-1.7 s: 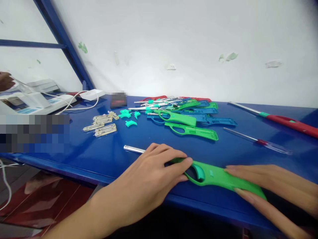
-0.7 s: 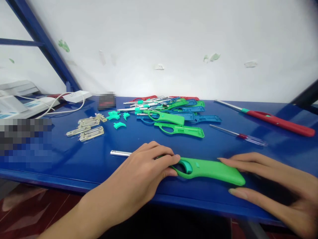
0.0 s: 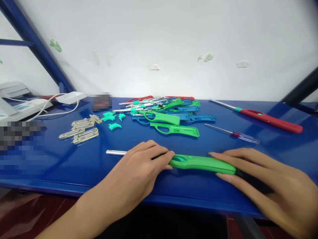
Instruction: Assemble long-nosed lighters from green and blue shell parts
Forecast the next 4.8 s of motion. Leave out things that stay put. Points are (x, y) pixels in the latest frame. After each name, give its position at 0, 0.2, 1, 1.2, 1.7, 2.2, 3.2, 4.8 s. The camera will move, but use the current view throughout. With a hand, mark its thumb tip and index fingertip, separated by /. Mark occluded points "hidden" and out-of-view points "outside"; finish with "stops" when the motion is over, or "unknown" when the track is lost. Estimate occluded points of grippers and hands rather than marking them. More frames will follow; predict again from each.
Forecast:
green long-nosed lighter: (185, 161) (185, 161) (184, 161) (184, 161) (184, 162) (185, 162) (185, 170) (186, 172)
left hand: (169, 162)/(174, 165) (164, 159)/(174, 163) (168, 160)/(176, 159) (168, 160)/(176, 159) (170, 162)/(176, 159) (163, 157)/(178, 153) (167, 162)/(177, 152) (171, 169)/(180, 161)
right hand: (225, 174)/(209, 156) (221, 173)/(204, 155) (217, 170)/(204, 156) (218, 171)/(203, 157) (220, 171)/(202, 157) (218, 173)/(203, 161) unknown

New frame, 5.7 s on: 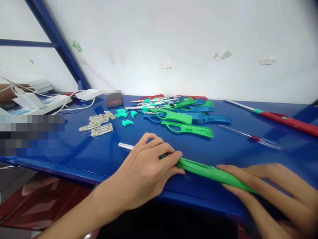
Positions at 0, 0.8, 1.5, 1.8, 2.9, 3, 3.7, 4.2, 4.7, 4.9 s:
green long-nosed lighter: (195, 167) (194, 172) (195, 169) (194, 173) (191, 173) (190, 173) (191, 173) (191, 171) (193, 171) (194, 164)
left hand: (184, 164)/(183, 157) (176, 160)/(183, 157) (183, 165)/(185, 155) (180, 163)/(182, 154) (180, 162)/(183, 152) (180, 162)/(182, 152) (175, 170)/(186, 161) (174, 160)/(186, 159) (186, 164)/(191, 158) (183, 162)/(183, 141)

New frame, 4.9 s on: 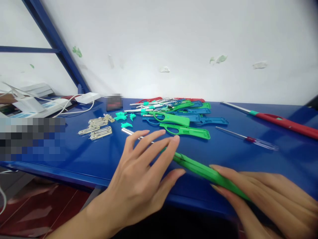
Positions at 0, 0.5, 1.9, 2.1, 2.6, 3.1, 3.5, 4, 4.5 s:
green long-nosed lighter: (191, 165) (188, 175) (193, 179) (193, 178) (194, 181) (193, 181) (193, 177) (196, 176) (198, 178)
left hand: (180, 164)/(180, 143) (183, 172)/(180, 162) (171, 166)/(180, 166) (168, 167)/(183, 167) (179, 173)/(193, 170) (172, 175)/(191, 176) (177, 171)/(192, 168) (172, 166)/(188, 163) (165, 164)/(187, 162)
right hand: (221, 186)/(209, 175) (221, 186)/(205, 177) (219, 191)/(205, 166) (219, 186)/(209, 177) (218, 192)/(207, 180) (226, 193)/(207, 188) (222, 195)/(210, 172) (229, 212)/(217, 182) (240, 219)/(222, 190)

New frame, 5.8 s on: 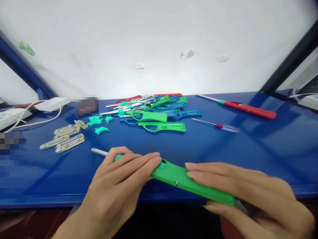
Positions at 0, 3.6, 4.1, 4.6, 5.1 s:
green long-nosed lighter: (171, 174) (177, 168) (167, 174) (238, 113) (243, 115)
left hand: (140, 166)/(161, 164) (144, 155)/(150, 166) (149, 159)/(165, 161) (122, 154)/(129, 143) (121, 154)/(127, 145)

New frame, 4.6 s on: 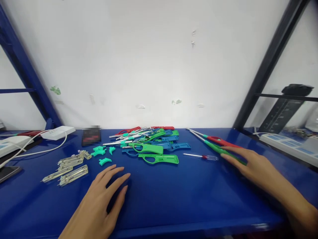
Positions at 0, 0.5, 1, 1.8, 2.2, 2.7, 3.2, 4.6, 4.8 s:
green long-nosed lighter: (218, 149) (220, 150) (223, 152) stops
blue lighter shell half: (167, 139) (167, 139) (167, 139) (160, 140) (164, 131) (156, 177) stops
green lighter shell half: (149, 149) (149, 149) (149, 149) (149, 149) (149, 149) (149, 149) (158, 151) (171, 148) (171, 148)
metal nozzle with teal collar and wires: hidden hidden hidden hidden hidden hidden hidden (129, 128) (140, 143)
left hand: (125, 186)/(130, 174) (124, 186)/(128, 176) (120, 190)/(125, 176) (123, 186)/(129, 176) (123, 187)/(130, 177) (118, 183)/(124, 176) (120, 185)/(127, 180) (131, 132)/(132, 127) (133, 144)/(140, 145)
right hand: (222, 154)/(218, 149) (186, 156)/(184, 153) (211, 136)/(211, 132) (163, 153)/(159, 143) (171, 140)/(170, 130) (162, 180)/(156, 176) (163, 161)/(159, 150) (175, 145)/(172, 137) (175, 144)/(172, 136)

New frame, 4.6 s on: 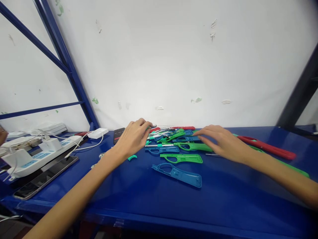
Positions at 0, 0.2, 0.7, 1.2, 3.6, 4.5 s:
blue lighter shell half: (178, 175) (178, 175) (178, 175) (177, 179) (186, 194) (186, 190)
metal nozzle with teal collar and wires: (151, 127) (161, 141) (154, 161) (147, 152) (141, 156) (156, 177)
left hand: (152, 131)/(153, 127) (155, 141)/(161, 143) (152, 157)/(159, 160) (142, 153)/(150, 153) (143, 156)/(148, 156) (157, 178)/(165, 177)
right hand: (197, 144)/(193, 136) (196, 143)/(193, 135) (186, 190)/(183, 171) (192, 154)/(187, 157) (222, 205)/(212, 198) (215, 199)/(214, 201)

